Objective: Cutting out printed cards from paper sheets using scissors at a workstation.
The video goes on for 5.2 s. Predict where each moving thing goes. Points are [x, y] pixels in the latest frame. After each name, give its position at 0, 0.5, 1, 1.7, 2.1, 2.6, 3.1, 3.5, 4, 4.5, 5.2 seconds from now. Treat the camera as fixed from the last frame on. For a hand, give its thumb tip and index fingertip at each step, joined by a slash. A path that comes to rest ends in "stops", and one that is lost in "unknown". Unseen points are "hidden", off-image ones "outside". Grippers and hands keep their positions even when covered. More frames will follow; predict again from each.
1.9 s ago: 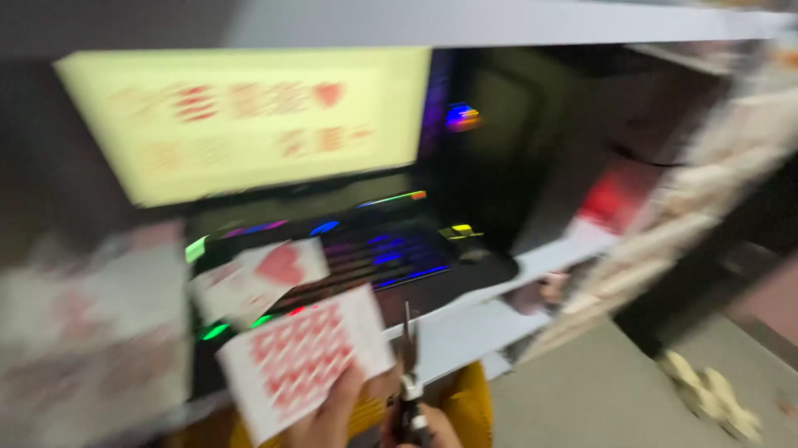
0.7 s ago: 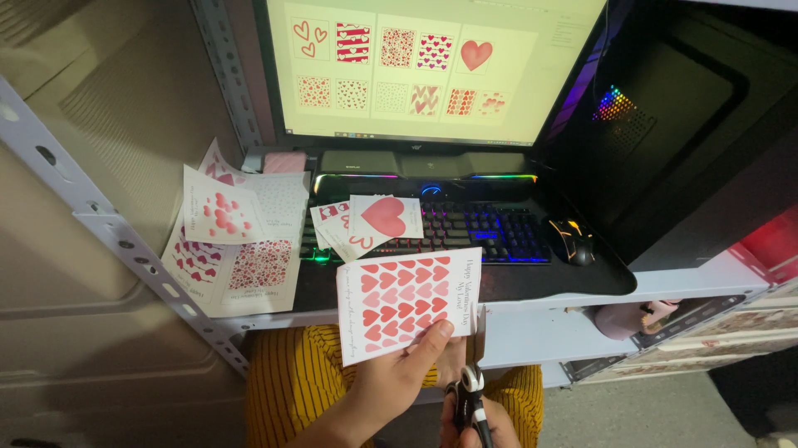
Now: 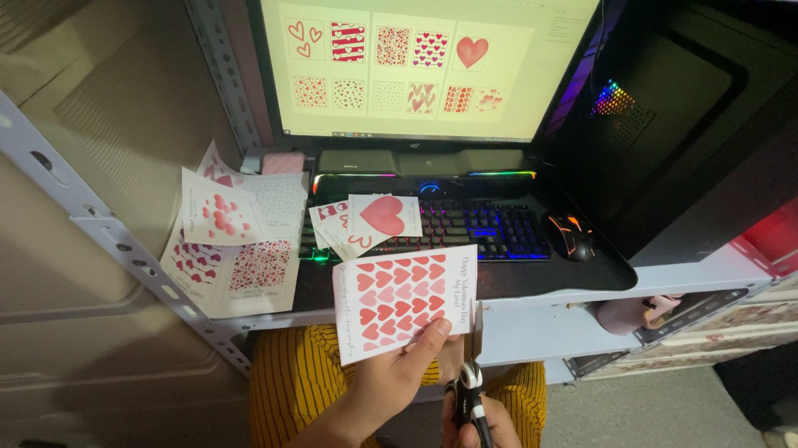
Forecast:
black and white scissors: [471, 375] [471, 373] [469, 373] [477, 370] [480, 367] [481, 371] [483, 366] [481, 367] [486, 374] stops
card with rows of red and pink hearts: [405, 301] [405, 300] [406, 301] [418, 313] [426, 303] [426, 311] [426, 312] [427, 314] [439, 328] stops
left hand: [443, 331]/[450, 316] [444, 331]/[451, 315] [445, 331]/[448, 316] [454, 343]/[449, 320] [404, 344]/[368, 273] [400, 348]/[402, 310] [400, 349]/[403, 312] [401, 353]/[404, 316] [411, 362]/[416, 328] [408, 366]/[412, 326] [412, 366]/[417, 332]
right hand: [467, 417]/[440, 410] [464, 414]/[441, 428] [456, 419]/[443, 420] [469, 422]/[448, 438] [466, 405]/[445, 404] [468, 416]/[458, 385] [468, 406]/[451, 425] [464, 404]/[450, 417] [467, 403]/[447, 389] [468, 422]/[453, 392] [471, 404]/[444, 384]

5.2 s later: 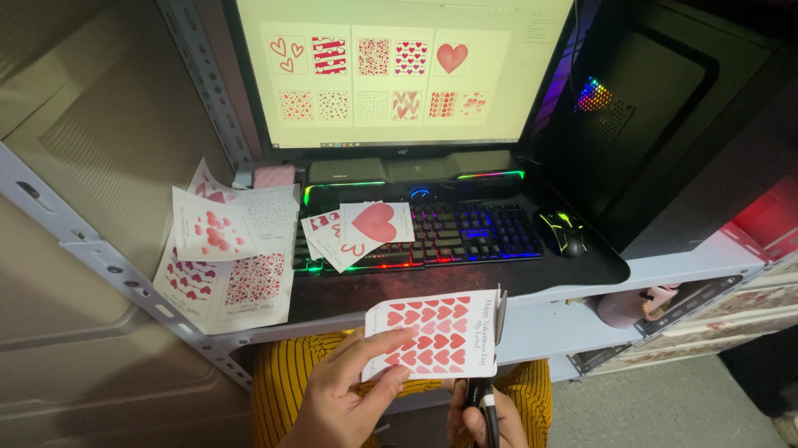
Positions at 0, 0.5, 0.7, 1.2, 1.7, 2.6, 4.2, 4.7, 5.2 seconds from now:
black and white scissors: [487, 377] [496, 372] [528, 336] [549, 330] [538, 330] [484, 260] [431, 363] stops
card with rows of red and pink hearts: [431, 335] [435, 335] [441, 340] [443, 335] [442, 332] [423, 306] [362, 321] stops
left hand: [404, 371]/[407, 336] [404, 369]/[402, 322] [413, 374]/[385, 291] [414, 365]/[378, 283] [380, 338]/[400, 310] [393, 332]/[396, 297] [381, 339]/[348, 308] [389, 340]/[352, 314] [383, 337]/[347, 309]
right hand: [468, 406]/[442, 388] [476, 398]/[454, 401] [502, 369]/[471, 390] [501, 364]/[495, 348] [478, 362]/[481, 352] [436, 317]/[453, 319] [414, 408]/[452, 325] [425, 354]/[433, 336] [416, 406]/[482, 341]

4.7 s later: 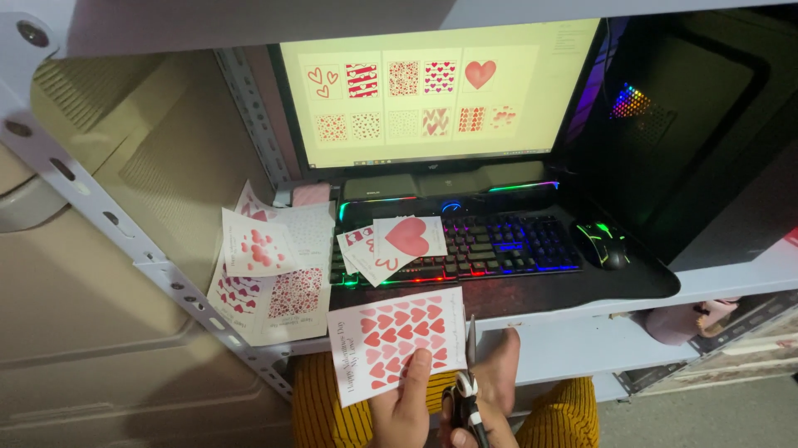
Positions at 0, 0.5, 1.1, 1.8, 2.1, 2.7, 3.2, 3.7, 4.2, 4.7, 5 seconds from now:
right hand: [459, 373]/[467, 355] [451, 429]/[520, 363] [449, 433]/[445, 414] [448, 426]/[517, 350] [450, 437]/[452, 388] [449, 430]/[497, 337] [447, 426]/[510, 340] [449, 432]/[478, 383] [456, 435]/[431, 413] [455, 435]/[445, 442] [459, 436]/[437, 410]

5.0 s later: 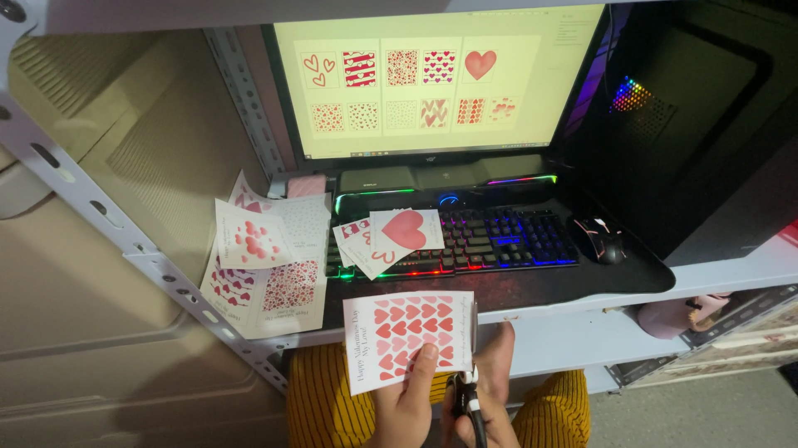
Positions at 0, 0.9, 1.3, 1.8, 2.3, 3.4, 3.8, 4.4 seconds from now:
black and white scissors: [470, 376] [474, 375] [475, 374] [476, 372] [477, 371] [481, 356] [493, 346] [512, 343]
card with rows of red and pink hearts: [409, 339] [411, 338] [411, 338] [411, 338] [412, 338] [411, 336] [419, 257] [451, 266]
left hand: [430, 352]/[401, 321] [433, 353]/[405, 323] [434, 355]/[407, 321] [435, 353]/[407, 322] [435, 354]/[411, 323] [431, 350]/[406, 318] [423, 278]/[406, 252] [439, 268]/[435, 254]
right hand: [460, 423]/[437, 399] [463, 425]/[459, 370] [463, 418]/[439, 388] [463, 416]/[443, 415] [463, 416]/[443, 382] [466, 402]/[502, 325] [474, 381]/[515, 333] [487, 381]/[518, 332]

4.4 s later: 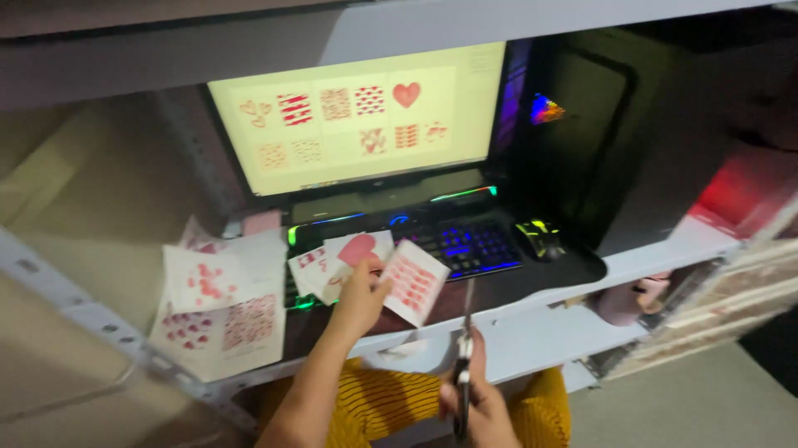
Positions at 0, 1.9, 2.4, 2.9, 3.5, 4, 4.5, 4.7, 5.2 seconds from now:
black and white scissors: [464, 347] hidden outside [292, 437] [413, 331] [465, 328] [421, 380] stops
card with rows of red and pink hearts: [413, 283] [373, 252] stops
card with scattered soft pink hearts: [202, 280] [202, 280] [202, 280] [202, 280] [205, 271] [229, 263] [316, 288] [321, 291] [329, 300]
left hand: [391, 285]/[386, 272] [467, 314]/[464, 314] [451, 310]/[453, 312] [451, 315]/[453, 315] [262, 303]/[218, 290] [258, 294]/[227, 279] [348, 334]/[330, 311] [356, 345]/[337, 312] [351, 360]/[345, 313]
right hand: [443, 387]/[470, 336] [477, 328]/[479, 330] outside/[293, 444] outside/[324, 432] [447, 375]/[437, 352] [482, 387]/[438, 345] [425, 434]/[402, 373] [436, 385]/[402, 385] [438, 424]/[408, 384]

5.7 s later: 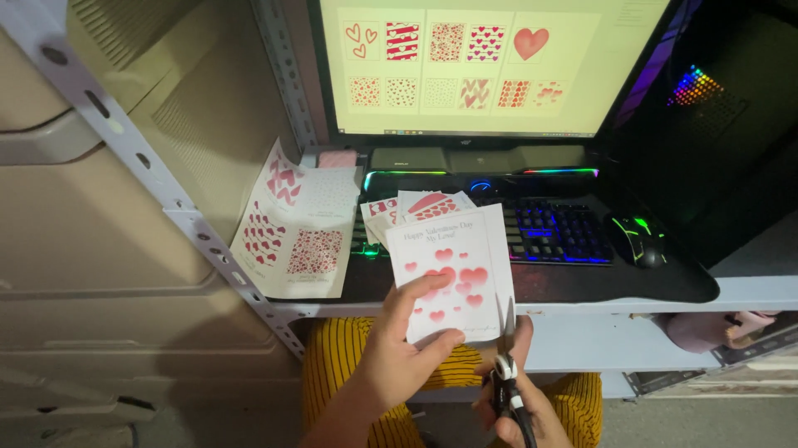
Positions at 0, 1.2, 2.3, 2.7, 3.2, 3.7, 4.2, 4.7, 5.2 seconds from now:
card with scattered soft pink hearts: [450, 276] [444, 274] [443, 274] [443, 274] [447, 280] [452, 282] [454, 283] [453, 284] [466, 301]
left hand: [456, 336]/[445, 281] [452, 334]/[442, 277] [452, 332]/[442, 277] [451, 335]/[441, 277] [451, 341]/[444, 283] [453, 345]/[446, 285] [455, 345]/[448, 285] [454, 346]/[449, 287] [463, 361]/[462, 302]
right hand: [502, 407]/[477, 366] [503, 421]/[471, 376] [505, 427]/[472, 385] [498, 421]/[472, 384] [505, 421]/[470, 381] [503, 423]/[487, 363] [504, 425]/[474, 371] [497, 420]/[510, 331] [497, 419]/[477, 372]

